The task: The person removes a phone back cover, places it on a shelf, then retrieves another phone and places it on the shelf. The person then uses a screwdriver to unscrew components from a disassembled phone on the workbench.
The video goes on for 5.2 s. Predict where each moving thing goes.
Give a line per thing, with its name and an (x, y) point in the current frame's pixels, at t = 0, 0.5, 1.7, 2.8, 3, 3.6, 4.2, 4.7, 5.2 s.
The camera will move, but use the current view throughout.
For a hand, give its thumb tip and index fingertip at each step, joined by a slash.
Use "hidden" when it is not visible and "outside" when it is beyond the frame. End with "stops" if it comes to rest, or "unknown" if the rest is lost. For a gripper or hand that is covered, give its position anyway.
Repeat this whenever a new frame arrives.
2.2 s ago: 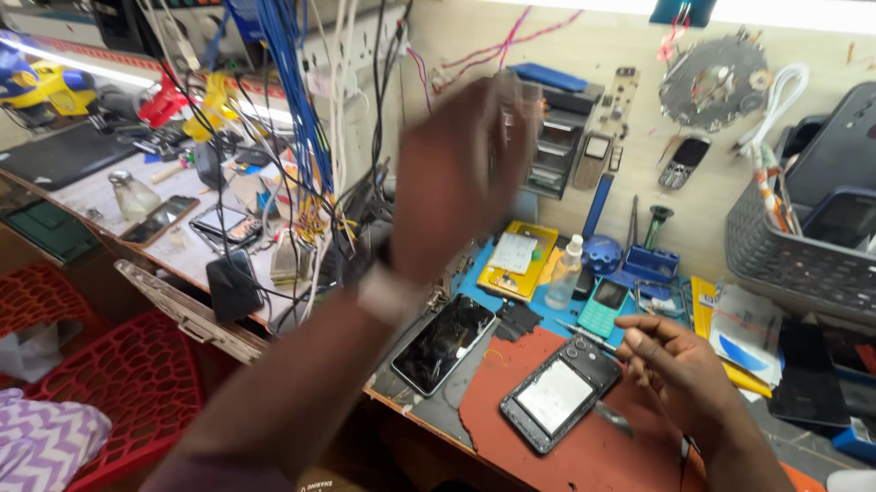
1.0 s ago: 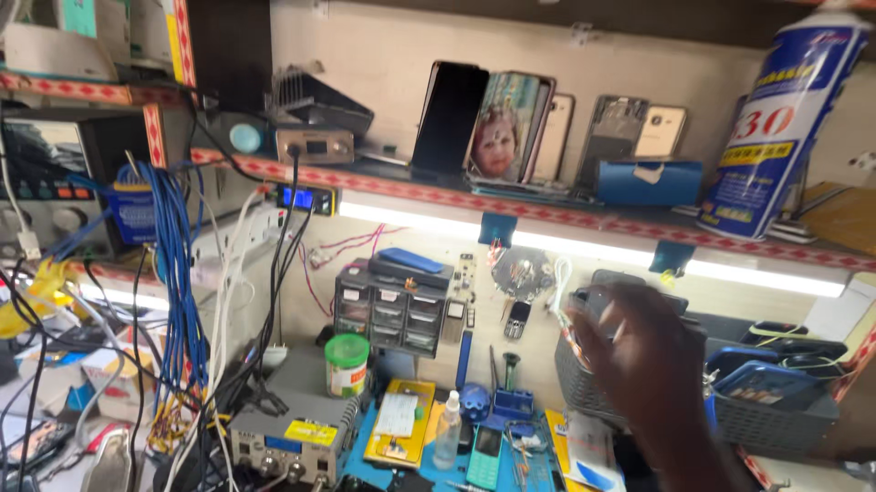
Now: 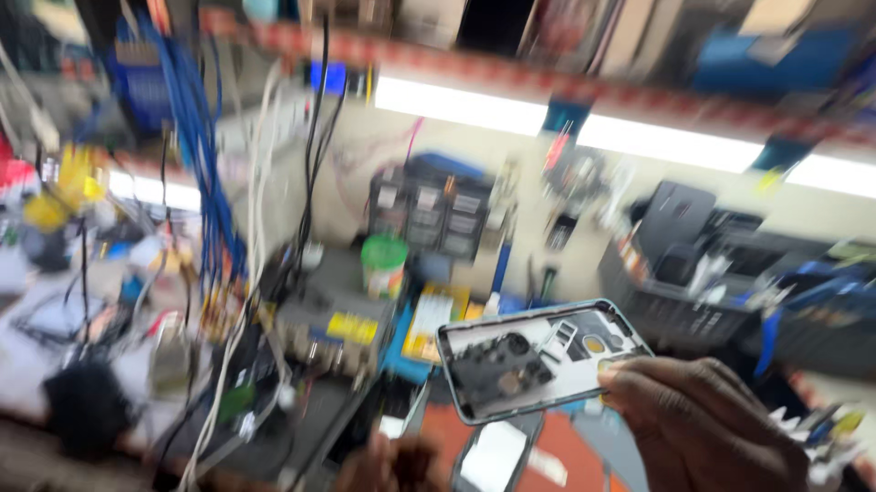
teal-edged phone back housing: (543, 359) outside (594, 62) hidden hidden hidden hidden hidden hidden
silver precision screwdriver: (515, 391) (515, 391) (515, 391) (518, 394) (521, 394) (553, 381) (524, 396) (514, 394) (507, 388)
left hand: (368, 414)/(436, 423) outside/(455, 481) (421, 364)/(439, 376) outside/(473, 447) outside/(475, 448) outside/(459, 442) outside/(457, 451) outside/(454, 451) (488, 463)/(469, 434)
right hand: (620, 391)/(616, 370) outside (656, 77)/(657, 68) (537, 406)/(548, 406) (542, 411)/(540, 401) (552, 388)/(554, 377) (525, 391)/(528, 363) (517, 388)/(518, 362) (500, 395)/(495, 359)

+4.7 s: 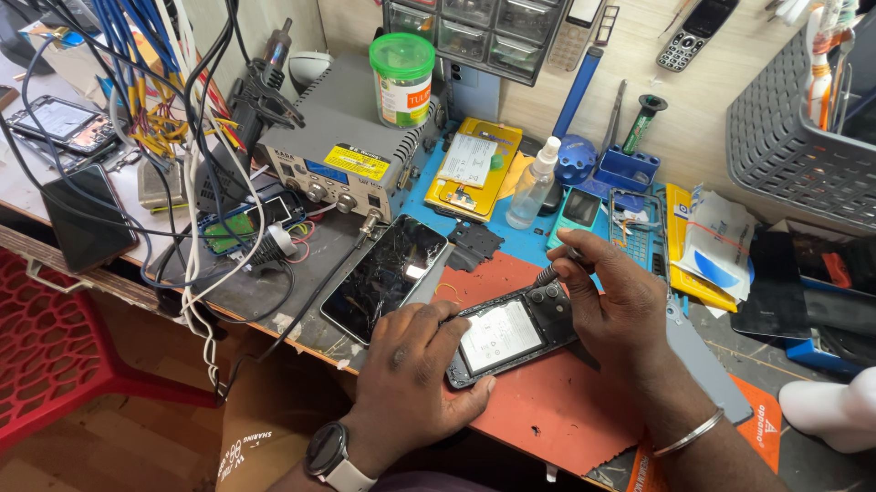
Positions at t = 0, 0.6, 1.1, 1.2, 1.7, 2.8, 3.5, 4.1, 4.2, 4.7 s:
silver precision screwdriver: (550, 272) (543, 263) (543, 261) (544, 261) (554, 266) (545, 263) (595, 242) (584, 253) stops
left hand: (485, 383)/(462, 324) (500, 346)/(482, 310) (491, 271)/(502, 266) (492, 271)/(502, 266) (495, 275)/(506, 269) stops
right hand: (556, 265)/(565, 232) (532, 270)/(533, 225) (540, 274)/(542, 219) (542, 274)/(549, 218) (545, 279)/(557, 216) (539, 282)/(558, 212) (580, 262)/(617, 198) (574, 274)/(588, 207) (566, 277)/(579, 212) (566, 269)/(577, 219)

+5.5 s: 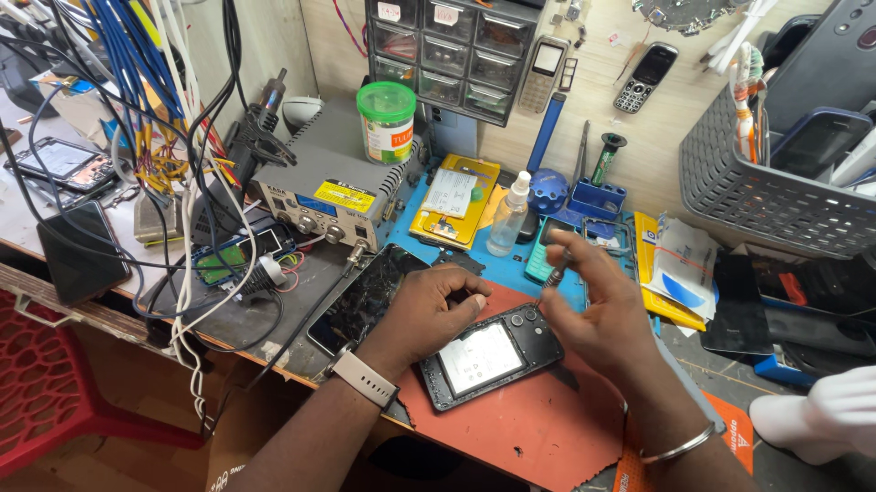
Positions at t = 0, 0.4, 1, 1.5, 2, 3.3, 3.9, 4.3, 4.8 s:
silver precision screwdriver: (554, 276) (554, 277) (554, 276) (561, 272) (556, 269) (569, 290) (549, 309) stops
left hand: (481, 301)/(484, 293) (481, 300)/(482, 292) (483, 300)/(484, 293) (485, 301)/(485, 293) (493, 315)/(489, 298) (473, 292)/(480, 284) (476, 300)/(479, 290) (474, 306)/(476, 299) (477, 311)/(475, 306)
right hand: (541, 293)/(552, 233) (549, 291)/(553, 231) (543, 295)/(559, 234) (542, 296)/(569, 229) (538, 290)/(575, 227) (553, 301)/(550, 254) (548, 296)/(558, 286) (534, 304)/(557, 304) (551, 306)/(552, 292)

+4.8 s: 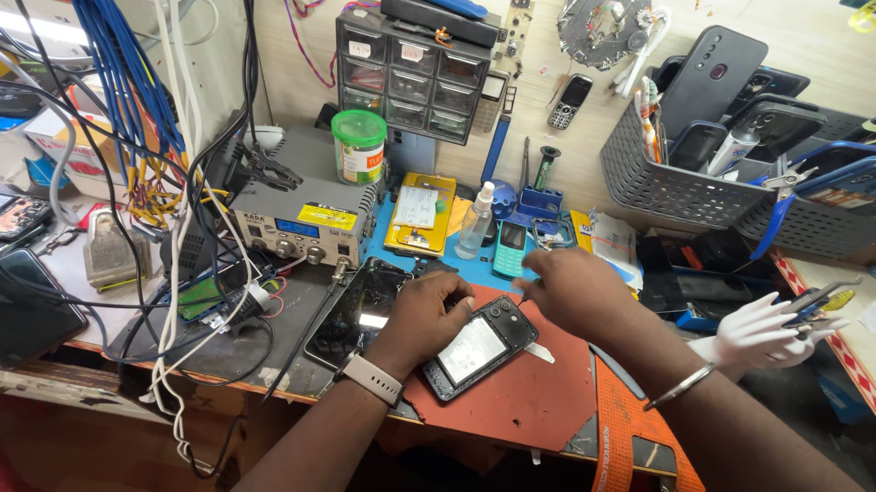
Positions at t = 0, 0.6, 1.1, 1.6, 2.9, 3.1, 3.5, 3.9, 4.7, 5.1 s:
silver precision screwdriver: (526, 297) (510, 287) (525, 299) (518, 301) (511, 295) (509, 294) (502, 286) (550, 324) (526, 340) (525, 328)
left hand: (471, 303)/(467, 300) (479, 307)/(477, 296) (461, 296)/(469, 275) (464, 298)/(470, 280) (465, 298)/(468, 290) (466, 299)/(468, 290) (480, 312)/(477, 297) (469, 302)/(470, 280) (470, 303)/(471, 293) (470, 303)/(472, 294)
right hand: (531, 290)/(528, 279) (507, 294)/(512, 282) (519, 308)/(523, 299) (512, 308)/(515, 300) (502, 300)/(501, 287) (496, 309)/(501, 275) (504, 295)/(503, 282) (547, 326)/(552, 322) (523, 345)/(505, 317) (530, 342)/(524, 314)

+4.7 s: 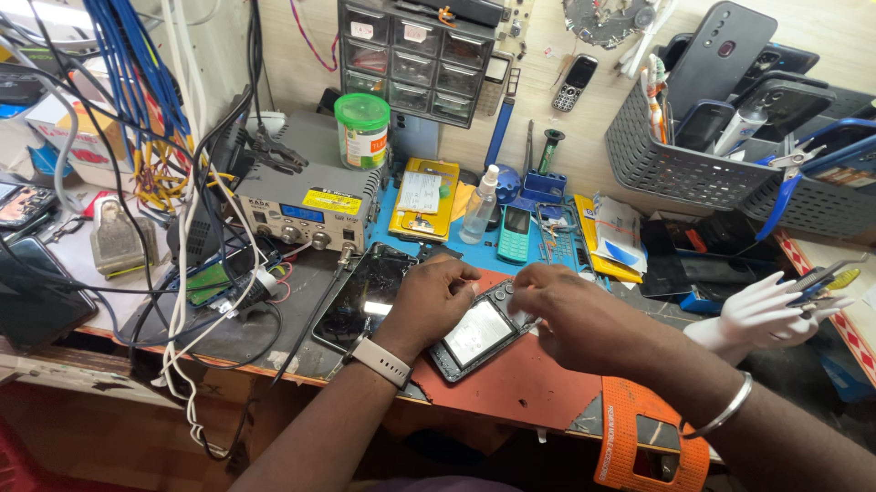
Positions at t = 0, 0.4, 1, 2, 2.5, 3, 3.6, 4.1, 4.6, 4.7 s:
silver precision screwdriver: (531, 324) (531, 312) (530, 291) (558, 309) (534, 317) (516, 277) (543, 300) (537, 300) stops
left hand: (475, 288)/(476, 278) (475, 288)/(476, 279) (488, 303)/(484, 283) (480, 291)/(481, 284) (481, 291)/(480, 284) (489, 304)/(486, 282) (481, 298)/(482, 281) stops
right hand: (529, 329)/(510, 301) (535, 326)/(529, 299) (527, 300)/(526, 286) (548, 313)/(553, 311) (536, 327)/(523, 311) (512, 284)/(513, 275) (534, 304)/(540, 301) (535, 309)/(534, 306) (509, 311)/(520, 296) (526, 309)/(520, 301)

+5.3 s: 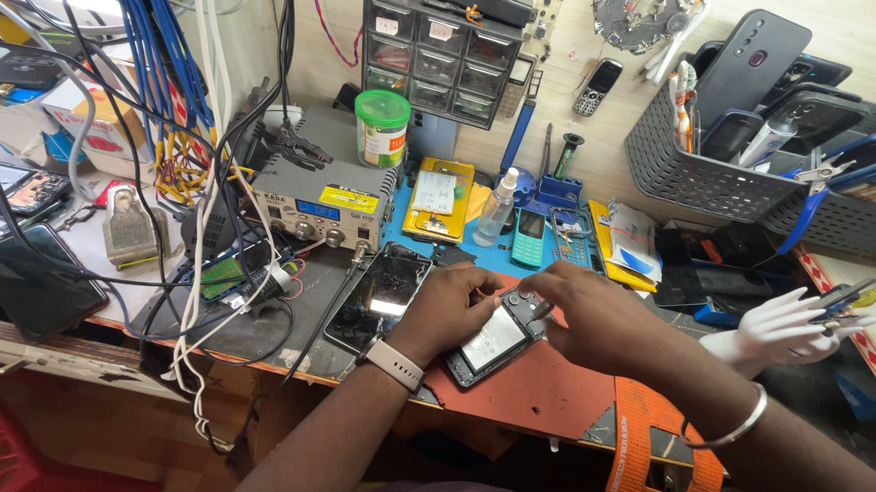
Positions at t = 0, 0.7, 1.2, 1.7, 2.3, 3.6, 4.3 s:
silver precision screwdriver: (542, 309) (576, 302) (579, 307) (573, 307) (563, 310) (537, 286) (552, 310)
right hand: (537, 327)/(528, 286) (572, 303)/(577, 299) (580, 308)/(584, 303) (573, 312)/(582, 309) (572, 314)/(561, 291) (536, 285)/(541, 283) (552, 305)/(559, 304)

